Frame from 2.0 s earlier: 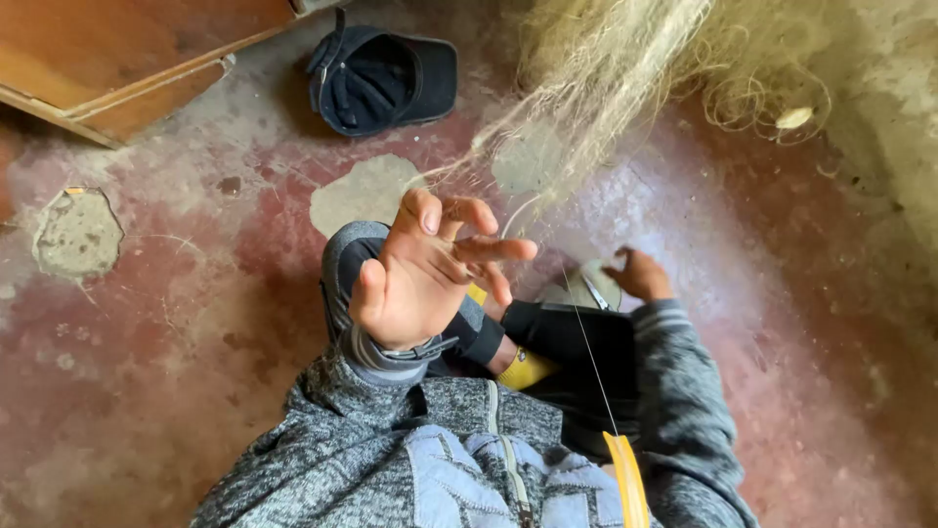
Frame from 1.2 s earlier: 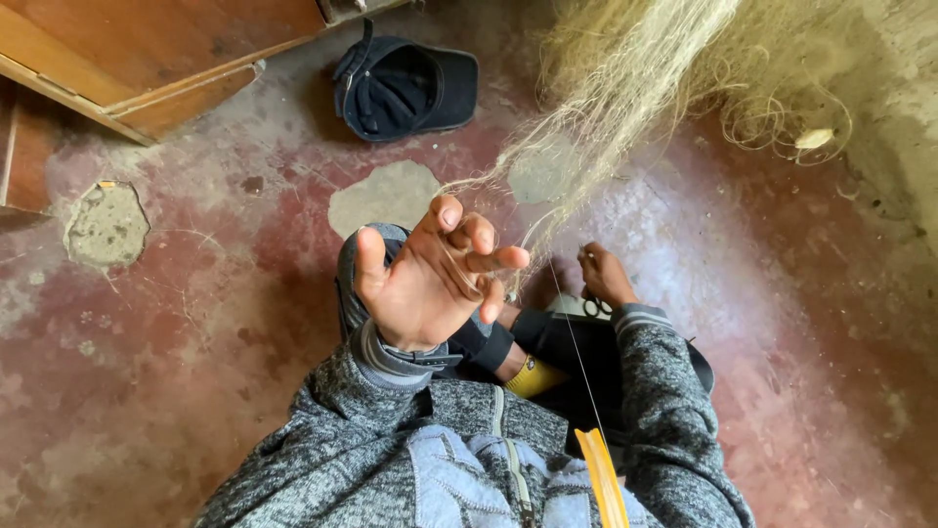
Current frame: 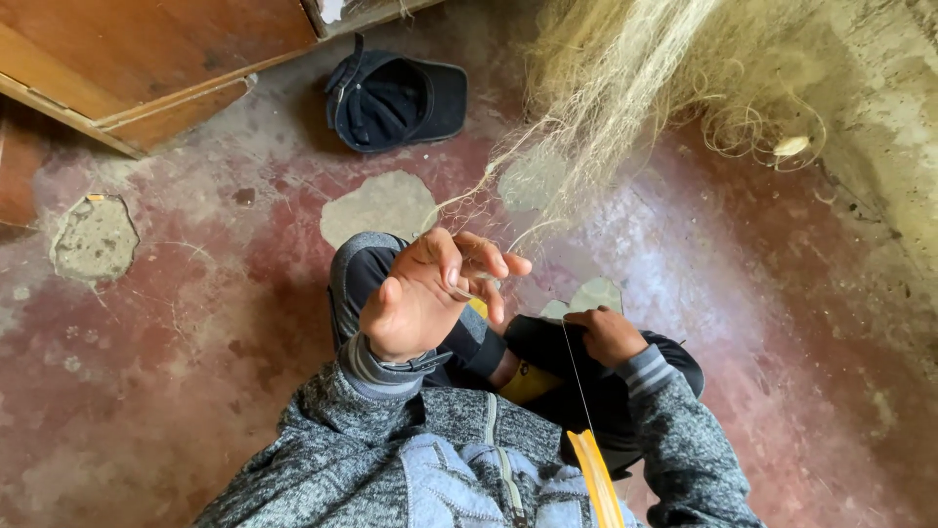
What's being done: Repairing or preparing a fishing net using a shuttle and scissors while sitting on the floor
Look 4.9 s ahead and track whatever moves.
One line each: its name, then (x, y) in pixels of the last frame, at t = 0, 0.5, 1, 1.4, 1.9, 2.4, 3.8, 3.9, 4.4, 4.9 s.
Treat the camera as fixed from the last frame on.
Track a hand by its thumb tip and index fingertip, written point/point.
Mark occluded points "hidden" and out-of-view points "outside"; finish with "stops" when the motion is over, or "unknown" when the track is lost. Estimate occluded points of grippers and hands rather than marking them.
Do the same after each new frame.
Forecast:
black-handled scissors: (602, 311) (591, 308) (546, 300) (545, 294) (559, 300) (580, 299) (659, 348) (660, 348) (668, 346) (671, 351)
pale fishing net: (616, 81) (629, 86) (626, 89) (624, 95) (625, 98) (621, 96) (702, 88) (703, 87) (713, 88) (713, 90)
left hand: (383, 290)/(451, 287) (393, 279)/(455, 283) (398, 284)/(456, 288) (399, 281)/(456, 289) (404, 270)/(461, 281) (399, 219)/(463, 225) (497, 185)/(510, 173) (504, 189)/(517, 174) (467, 203)/(483, 208) (442, 214)/(461, 224)
right hand: (584, 333)/(564, 322) (590, 344)/(592, 307) (518, 334)/(551, 295) (529, 319)/(553, 286) (542, 324)/(565, 291) (584, 347)/(568, 281) (681, 389)/(655, 323) (682, 387)/(655, 324) (692, 383)/(666, 322) (696, 390)/(670, 328)

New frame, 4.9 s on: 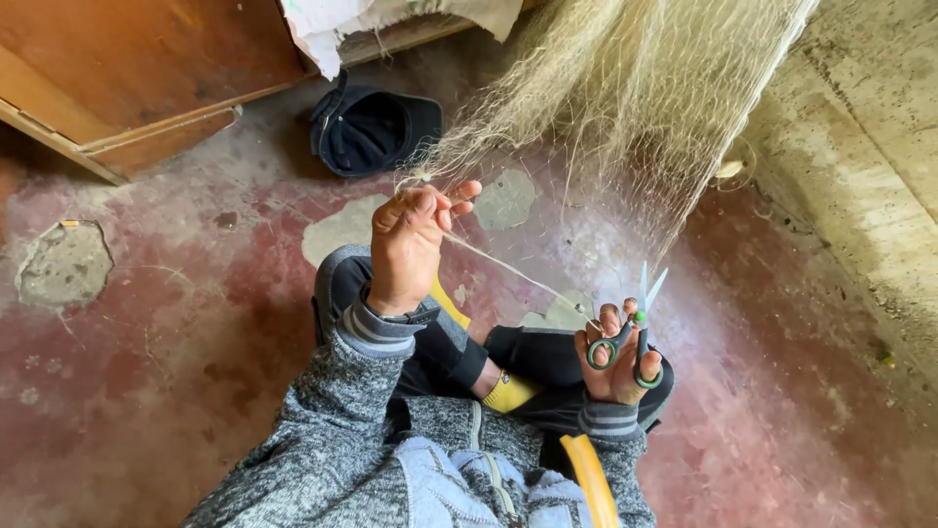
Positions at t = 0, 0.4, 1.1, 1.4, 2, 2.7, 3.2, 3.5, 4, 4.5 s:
pale fishing net: (645, 91) (642, 91) (646, 93) (647, 98) (656, 98) (648, 99) (666, 90) (670, 97) (670, 91) (672, 102)
left hand: (427, 199)/(443, 207) (410, 205)/(432, 212) (422, 204)/(437, 196) (453, 219)/(470, 204) (480, 216)/(495, 205) (471, 211)/(481, 206) (473, 190)/(477, 195) (501, 199)/(520, 191) (461, 181)/(472, 189) (485, 165)/(492, 165)

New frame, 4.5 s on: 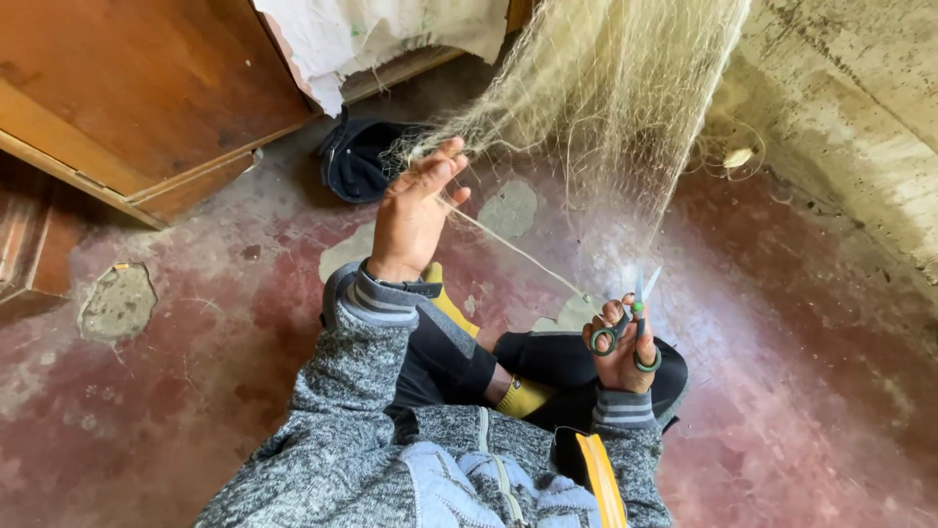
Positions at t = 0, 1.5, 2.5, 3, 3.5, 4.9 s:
black-handled scissors: (633, 317) (595, 311) (513, 295) (488, 282) hidden (478, 294)
orange netting shuttle: (602, 481) (602, 481) (602, 481) (602, 481) (602, 481) (553, 176)
pale fishing net: (616, 88) (568, 74) (550, 71) (553, 75) (550, 68) (517, 97)
left hand: (443, 166)/(448, 164) (360, 185)/(411, 208) (369, 179)/(408, 199) (375, 179)/(415, 199) (372, 178)/(410, 198) (429, 198)/(453, 196)
right hand: (650, 339)/(630, 300) (568, 323)/(594, 291) (519, 318)/(502, 299) (493, 311)/(486, 279) (473, 331)/(472, 328) (519, 176)/(526, 191)

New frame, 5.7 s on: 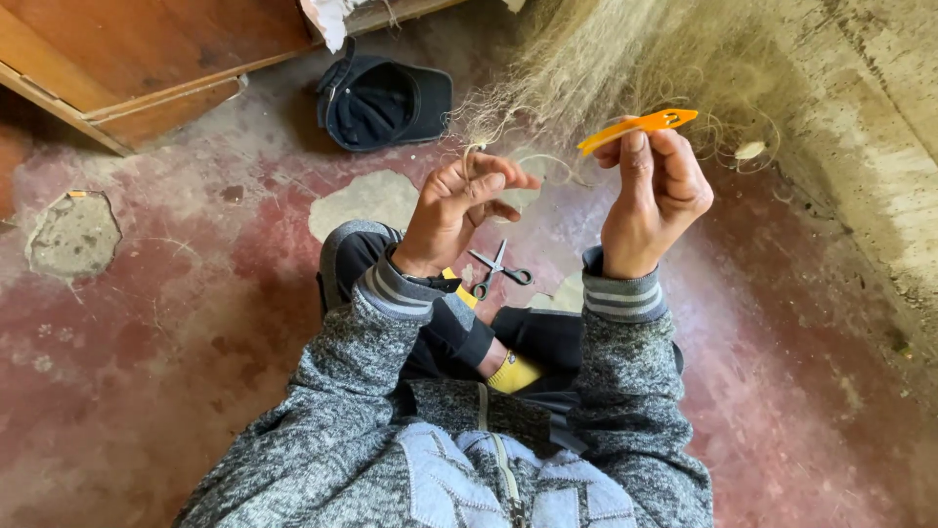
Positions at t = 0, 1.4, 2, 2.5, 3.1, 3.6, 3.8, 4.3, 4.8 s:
orange netting shuttle: (636, 126) (701, 144) (561, 192) (570, 174) (807, 170) (819, 199) (831, 206) (620, 171) (584, 198)
pale fishing net: (601, 70) (617, 86) (605, 82) (600, 86) (608, 92) (606, 96) (609, 97) (625, 91) (632, 85)
left hand: (502, 177)/(512, 175) (494, 173)/(501, 180) (541, 209)/(548, 173) (511, 185)/(517, 184) (495, 190)/(505, 189) (490, 193)/(494, 194) (490, 191)/(499, 192) (472, 170)/(480, 174) (469, 164)/(477, 170)
right hand: (633, 134)/(623, 140) (705, 149)/(723, 151) (562, 195)/(570, 188) (585, 195)/(584, 191) (807, 184)/(794, 176) (850, 210)/(809, 197) (859, 218)/(814, 211) (636, 182)/(625, 174) (600, 192)/(584, 190)

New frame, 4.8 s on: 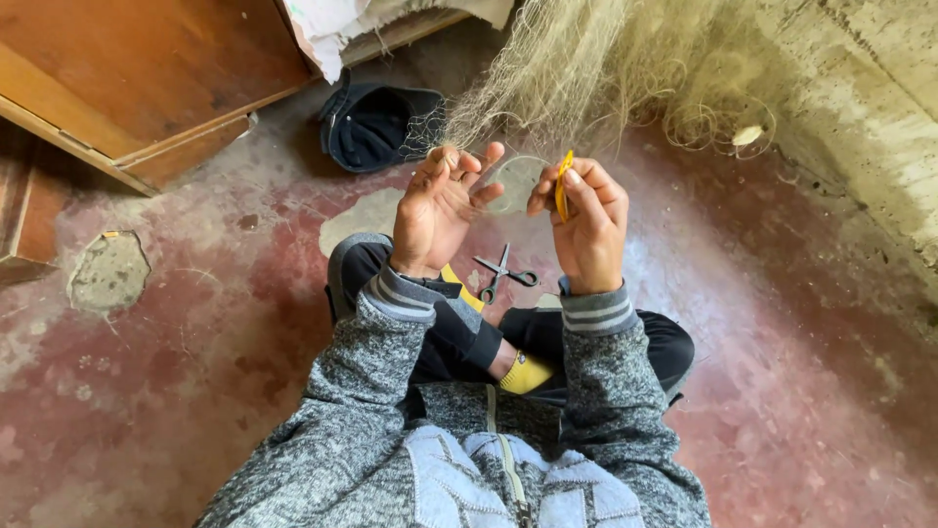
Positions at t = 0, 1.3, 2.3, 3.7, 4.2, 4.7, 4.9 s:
orange netting shuttle: (563, 186) (557, 202) (559, 206) (540, 198) (534, 186) (543, 186) (592, 179)
left hand: (443, 160)/(451, 165) (452, 182)/(460, 185) (446, 180)/(452, 185) (462, 202)/(468, 202) (474, 212)/(479, 210) (481, 212)/(483, 215) (485, 208)/(488, 212)
right hand: (570, 175)/(556, 176) (554, 196)/(541, 198) (560, 203)/(546, 201) (537, 189)/(534, 177) (541, 189)/(533, 157) (551, 180)/(548, 170) (600, 182)/(603, 170)

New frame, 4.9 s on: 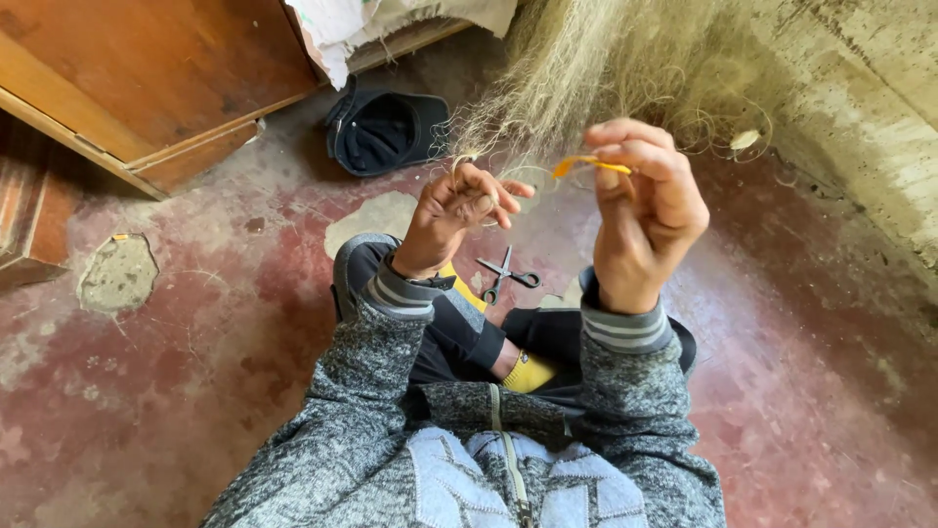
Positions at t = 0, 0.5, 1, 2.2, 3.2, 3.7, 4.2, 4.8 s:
black-handled scissors: (504, 273) (504, 273) (504, 273) (504, 273) (502, 259) (621, 233) (597, 259) (581, 226)
orange netting shuttle: (591, 163) (447, 292) (567, 233) (515, 204) (501, 204) (491, 204) (569, 226) (581, 206)
pale fishing net: (594, 70) (601, 72) (596, 74) (626, 105) stops
left hand: (488, 198)/(491, 202) (500, 180)/(502, 179) (461, 144)/(471, 129) (511, 210)/(515, 201) (476, 191)/(483, 215) (489, 199)/(510, 202) (564, 234)/(575, 239) (574, 213)/(585, 191)
right hand: (598, 165)/(601, 154) (455, 306)/(433, 301) (575, 222)/(568, 215) (524, 202)/(521, 196) (498, 250)/(496, 254) (625, 245)/(615, 215) (553, 299)/(573, 247) (544, 269)/(555, 242)

